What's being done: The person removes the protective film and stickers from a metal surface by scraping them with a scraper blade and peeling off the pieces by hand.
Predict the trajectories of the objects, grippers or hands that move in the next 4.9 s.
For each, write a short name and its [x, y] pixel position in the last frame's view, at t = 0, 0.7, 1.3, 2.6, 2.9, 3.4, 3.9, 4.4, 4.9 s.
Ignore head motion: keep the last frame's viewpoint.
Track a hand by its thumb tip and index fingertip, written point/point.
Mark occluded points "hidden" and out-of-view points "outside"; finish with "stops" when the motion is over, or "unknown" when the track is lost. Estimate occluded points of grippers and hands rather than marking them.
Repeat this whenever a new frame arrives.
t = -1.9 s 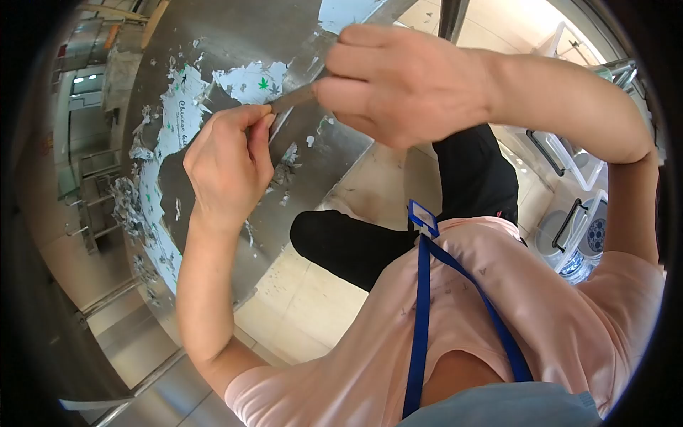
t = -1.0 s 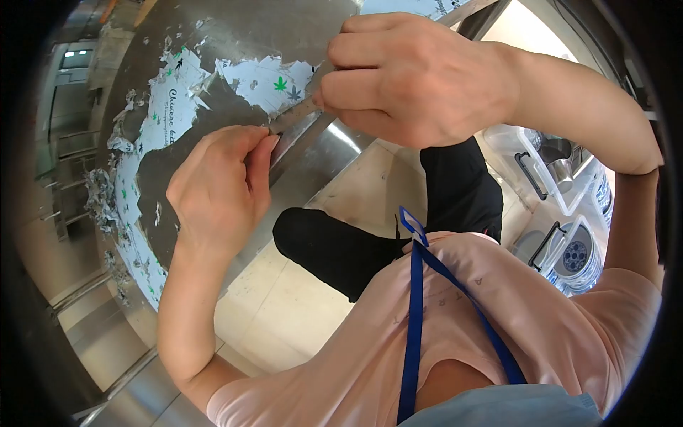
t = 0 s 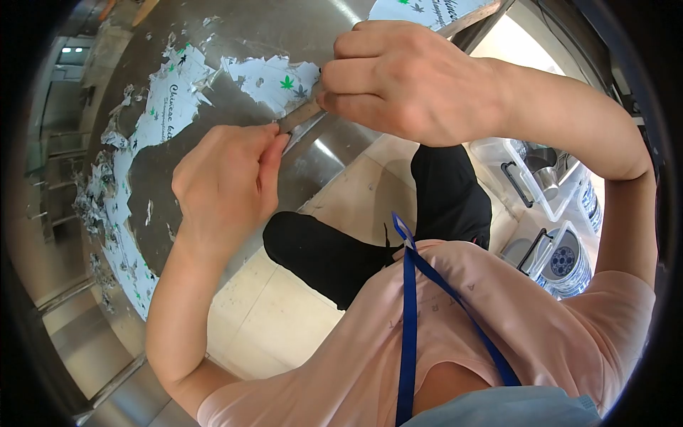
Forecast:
metal scraper blade: [304, 112] [299, 108] [299, 116] [328, 85] [327, 81] [335, 78] [306, 117] [300, 119] [288, 104]
left hand: [278, 136]/[273, 132] [279, 132]/[270, 131] [263, 150]/[271, 136] [288, 124]/[305, 106] [288, 122]/[306, 104] [295, 113]/[308, 98] [263, 153]/[278, 136] [268, 152]/[269, 132] [252, 136]/[259, 114]
right hand: [363, 115]/[365, 97] [350, 94]/[322, 78] [357, 112]/[355, 96] [389, 97]/[385, 72] [382, 83]/[386, 58] [368, 56]/[367, 37] [364, 121]/[365, 102] [353, 122]/[347, 105] [357, 113]/[329, 97]

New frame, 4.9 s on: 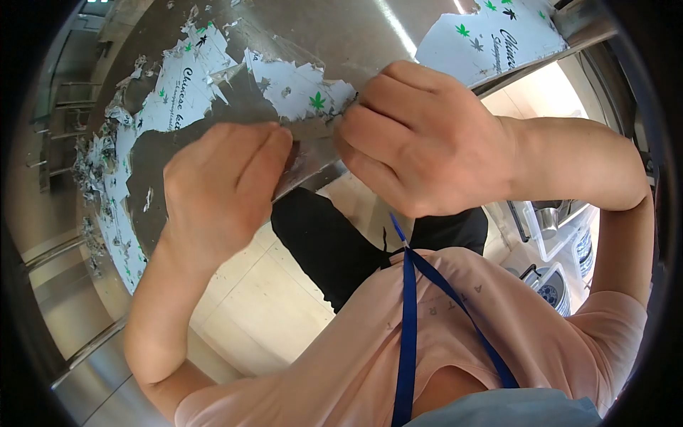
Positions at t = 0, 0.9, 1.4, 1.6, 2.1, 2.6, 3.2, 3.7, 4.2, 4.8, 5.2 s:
metal scraper blade: [316, 128] [271, 1] outside [271, 29] [227, 63] [226, 67] [227, 69] [225, 61] [233, 68] [239, 67] [230, 64]
left hand: [270, 155]/[282, 134] [176, 16]/[204, 5] [130, 42]/[124, 37] [140, 54]/[143, 34] [205, 81]/[193, 65] [209, 86]/[191, 80] [214, 81]/[192, 78] [215, 78]/[193, 79] [228, 82]/[210, 85] [234, 83]/[214, 89] [225, 73]/[206, 81]
right hand: [387, 151]/[363, 132] outside/[298, 9] outside [292, 5]/[285, 6] [239, 34]/[239, 29] [235, 43]/[237, 37] [245, 43]/[243, 36] [235, 41]/[234, 36] [242, 43]/[241, 38] [242, 40]/[239, 35] [229, 40]/[225, 34]

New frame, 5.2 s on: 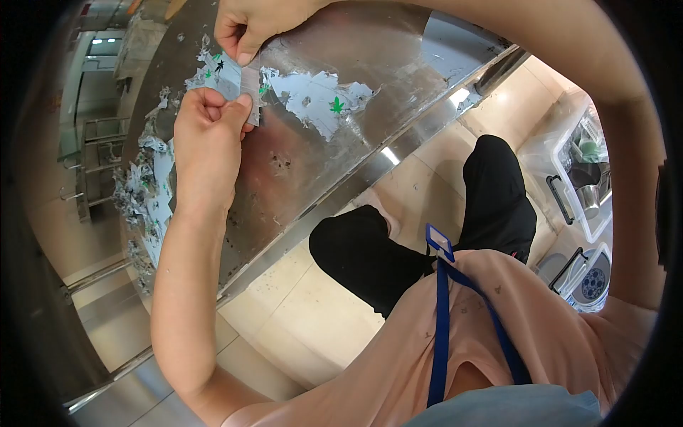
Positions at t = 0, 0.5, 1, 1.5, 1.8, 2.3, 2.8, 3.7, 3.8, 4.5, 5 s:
metal scraper blade: [251, 83] [262, 81] [261, 80] [260, 79] [262, 78] [282, 82] [287, 70] [337, 108] [319, 102] [281, 65] [261, 46]
left hand: [247, 93]/[230, 102] [257, 94]/[239, 100] [254, 93]/[235, 99] [249, 91]/[231, 100] [251, 90]/[234, 94] [266, 95]/[248, 98] [267, 78]/[249, 75] [306, 115]/[285, 106] [290, 104]/[273, 88] [203, 54]/[191, 17] [131, 89]/[124, 75]
right hand: [244, 62]/[240, 56] [264, 60]/[261, 52] [261, 56]/[258, 51] [265, 56]/[260, 50] [263, 59]/[260, 53] [295, 57]/[292, 49] [309, 40]/[310, 38] [364, 74]/[363, 74] [356, 59]/[356, 55] [210, 38]/[223, 26] [277, 19]/[278, 17]

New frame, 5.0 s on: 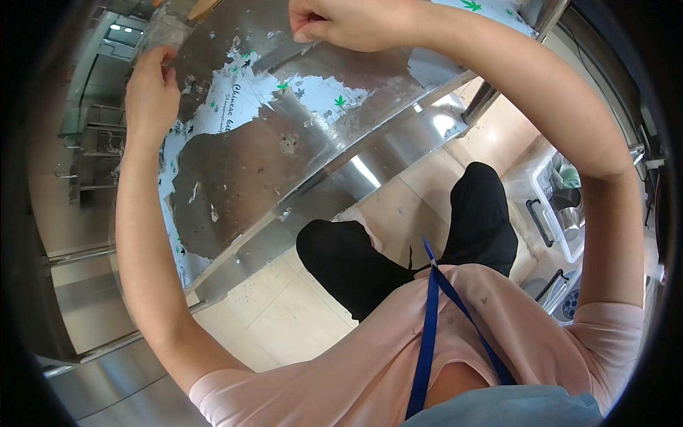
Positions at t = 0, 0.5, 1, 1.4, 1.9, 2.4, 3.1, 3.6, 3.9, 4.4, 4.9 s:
metal scraper blade: [293, 47] [328, 39] [327, 47] [327, 53] [339, 49] stops
left hand: [170, 63]/[168, 49] [278, 85]/[272, 61] [273, 82]/[269, 56] [250, 67]/[239, 49] [266, 75]/[258, 54] [188, 55]/[179, 46] [201, 96]/[199, 88] [232, 100]/[221, 84] [255, 88]/[232, 68] [260, 85]/[252, 58] [189, 51]/[182, 34]
right hand: [306, 32]/[306, 30] [343, 29]/[336, 29] [344, 34]/[335, 35] [346, 41]/[335, 40] [335, 23]/[345, 24] [267, 79]/[265, 75] [271, 99]/[269, 94] [262, 88]/[262, 83] [218, 48]/[217, 49] [199, 27]/[197, 32] [195, 29]/[193, 36]

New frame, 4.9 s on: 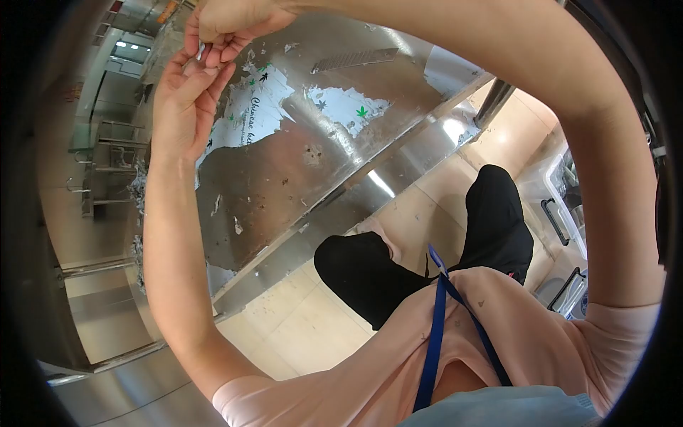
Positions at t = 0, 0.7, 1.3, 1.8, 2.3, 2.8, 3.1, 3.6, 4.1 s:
metal scraper blade: [354, 60] [354, 60] [354, 60] [353, 60] [359, 81] [392, 72] [398, 76] [384, 130] [385, 142]
crumpled protective film scrap: [202, 51] [199, 55] [231, 49] hidden hidden hidden hidden hidden hidden
left hand: [208, 64]/[198, 47] [212, 43]/[217, 26] [215, 42]/[209, 32] [186, 100]/[191, 77] [248, 106]/[241, 98] [331, 128]/[335, 110] [252, 78]/[253, 59] [289, 131]/[293, 112] [354, 150]/[353, 145]
right hand: [213, 42]/[210, 49] [199, 19]/[194, 27] [205, 44]/[197, 54] [367, 55]/[369, 38] [375, 69]/[379, 61] [410, 70]/[417, 62] [417, 74]/[418, 66] [427, 132]/[408, 113] [427, 163]/[424, 145]

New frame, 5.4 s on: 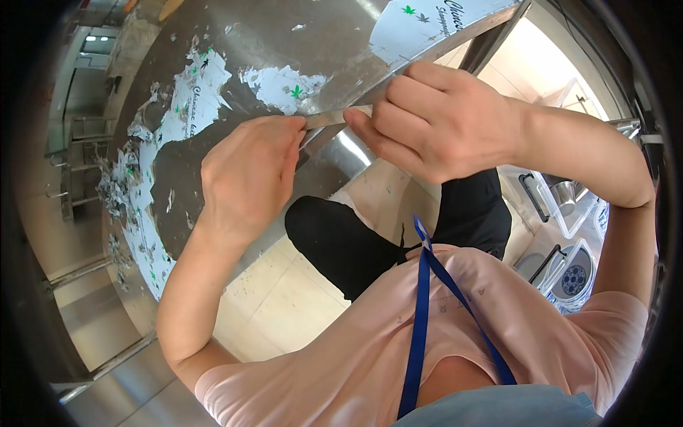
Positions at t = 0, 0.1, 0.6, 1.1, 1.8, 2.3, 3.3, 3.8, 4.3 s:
metal scraper blade: [334, 117] [345, 113] [357, 99] [350, 90] [360, 82] [355, 82] [364, 79] [335, 91] [358, 90]
pale blue film scrap: hidden hidden hidden hidden [319, 80] [324, 79] [258, 34] hidden hidden
left hand: [291, 133]/[297, 128] [299, 127]/[308, 120] [317, 106]/[322, 101] [309, 98]/[317, 90] [343, 149]/[340, 142] [308, 89]/[315, 64] [253, 27]/[257, 1] [287, 105]/[287, 82] [316, 98]/[329, 88]
right hand: [397, 131]/[384, 113] [406, 137]/[393, 116] [393, 113]/[409, 114] [399, 121]/[396, 105] [403, 88]/[407, 76] [407, 89]/[393, 71] [427, 94]/[414, 73] [389, 97]/[376, 80] [394, 106]/[399, 99]

